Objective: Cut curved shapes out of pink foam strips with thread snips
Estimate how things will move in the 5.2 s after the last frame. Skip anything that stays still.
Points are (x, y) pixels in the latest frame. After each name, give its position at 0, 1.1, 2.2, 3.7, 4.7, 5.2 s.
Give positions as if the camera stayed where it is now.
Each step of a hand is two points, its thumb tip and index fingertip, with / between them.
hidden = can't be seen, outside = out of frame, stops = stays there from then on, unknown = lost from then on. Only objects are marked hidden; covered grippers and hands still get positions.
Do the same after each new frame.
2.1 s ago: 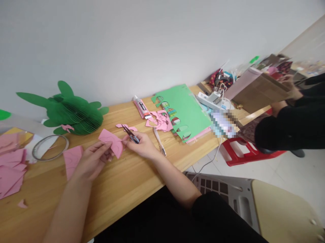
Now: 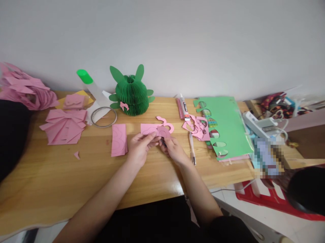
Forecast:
pink foam strip with drawn curves: (155, 130) (154, 128) (177, 126) (183, 120) (192, 132) (191, 132)
black thread snips: (164, 142) (165, 139) (196, 152) (192, 139) (197, 151) (196, 152)
left hand: (159, 133)/(153, 134) (156, 131)/(150, 132) (177, 130)/(169, 125) (179, 119)/(177, 118) (189, 133)/(187, 128) (188, 134)/(185, 130)
right hand: (161, 133)/(161, 145) (163, 130)/(161, 144) (204, 135)/(187, 156) (192, 120)/(183, 144) (195, 139)/(187, 153) (194, 140)/(187, 153)

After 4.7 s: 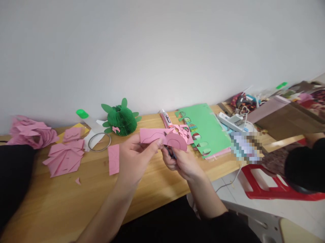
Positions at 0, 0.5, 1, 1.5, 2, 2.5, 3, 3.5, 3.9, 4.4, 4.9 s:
black thread snips: (170, 151) (170, 152) (171, 154) (172, 154) (172, 155) (172, 157) (174, 158) (174, 159) (172, 155) (170, 153) (169, 153)
left hand: (161, 139)/(159, 136) (161, 140)/(159, 138) (161, 140)/(158, 137) (161, 140)/(158, 137) (161, 141)/(158, 138) (160, 141)/(158, 138) (161, 141)/(158, 138) (161, 142)/(158, 137) (154, 136)/(156, 138) (150, 135)/(156, 142) (150, 135)/(155, 142)
right hand: (165, 143)/(166, 155) (166, 144)/(166, 155) (166, 143)/(166, 156) (167, 144)/(168, 157) (168, 144)/(169, 158) (165, 146)/(170, 160) (166, 147)/(173, 161) (166, 148)/(173, 161) (165, 145)/(170, 159) (164, 142)/(169, 157) (162, 143)/(171, 159)

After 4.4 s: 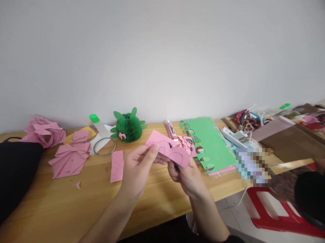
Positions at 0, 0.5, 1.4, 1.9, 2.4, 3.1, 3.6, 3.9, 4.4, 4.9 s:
pink foam strip with drawn curves: (168, 148) (167, 149) (162, 152) (162, 159) (161, 158) (159, 160) stops
black thread snips: (176, 165) (175, 165) (167, 149) (168, 153) (167, 154) (166, 156) (165, 155) (165, 155) (163, 155) (163, 157)
left hand: (159, 145)/(163, 153) (159, 145)/(162, 153) (154, 147)/(159, 157) (154, 153)/(158, 165) (153, 152)/(156, 165) (151, 154)/(155, 167) (150, 154)/(155, 167) (150, 154)/(154, 167) (148, 153)/(152, 168) (149, 156)/(152, 170)
right hand: (170, 153)/(174, 169) (169, 154)/(176, 171) (166, 158)/(174, 175) (164, 160)/(169, 175) (163, 160)/(169, 176) (166, 156)/(171, 177) (164, 159)/(171, 176) (163, 160)/(170, 176) (160, 160)/(166, 175) (164, 156)/(169, 177)

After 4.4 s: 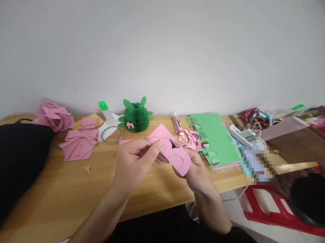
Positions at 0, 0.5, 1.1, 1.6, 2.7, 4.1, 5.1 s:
pink foam strip with drawn curves: (170, 149) (170, 151) (169, 152) (170, 153) (170, 155) (165, 164) (163, 168)
black thread snips: (175, 146) (175, 147) (175, 150) (177, 151) (177, 153) (175, 158) (174, 159)
left hand: (161, 143)/(165, 157) (160, 146)/(164, 159) (161, 145)/(164, 157) (166, 145)/(169, 153) (165, 147)/(166, 158) (165, 153)/(163, 166) (166, 156)/(159, 168)
right hand: (172, 151)/(176, 166) (177, 147)/(179, 167) (178, 147)/(180, 168) (179, 149)/(180, 170) (180, 150)/(182, 172) (177, 155)/(184, 174) (177, 157)/(186, 176)

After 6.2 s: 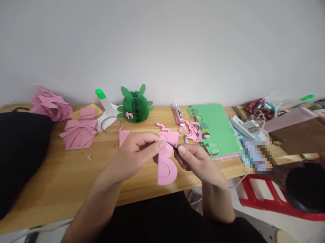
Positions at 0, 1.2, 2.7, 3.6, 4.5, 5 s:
pink foam strip with drawn curves: (167, 157) (173, 155) (174, 155) (175, 155) (176, 155) (175, 160)
black thread snips: (175, 148) (177, 146) (177, 145) stops
left hand: (165, 142)/(156, 159) (170, 142)/(170, 156) (171, 141)/(170, 154) (171, 141)/(170, 155) (171, 140)/(171, 156) (170, 143)/(171, 161)
right hand: (177, 146)/(186, 164) (178, 142)/(184, 161) (176, 140)/(180, 159) (177, 140)/(176, 160) (178, 140)/(176, 161) (177, 142)/(180, 163)

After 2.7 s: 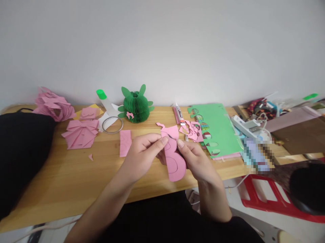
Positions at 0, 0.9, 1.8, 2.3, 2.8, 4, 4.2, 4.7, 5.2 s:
pink foam strip with drawn curves: (173, 154) (175, 154) (176, 154) (174, 159) (174, 160) (173, 161) (172, 161) (170, 164) (169, 166)
left hand: (171, 140)/(169, 153) (170, 141)/(170, 155) (170, 139)/(171, 155) (170, 142)/(171, 160) (170, 144)/(170, 161) (166, 142)/(162, 161) (167, 142)/(161, 161) (167, 144)/(163, 164) (167, 145)/(161, 164)
right hand: (176, 139)/(180, 159) (177, 140)/(176, 159) (177, 139)/(176, 161) (176, 141)/(179, 163) (177, 142)/(180, 162) (177, 144)/(183, 164) stops

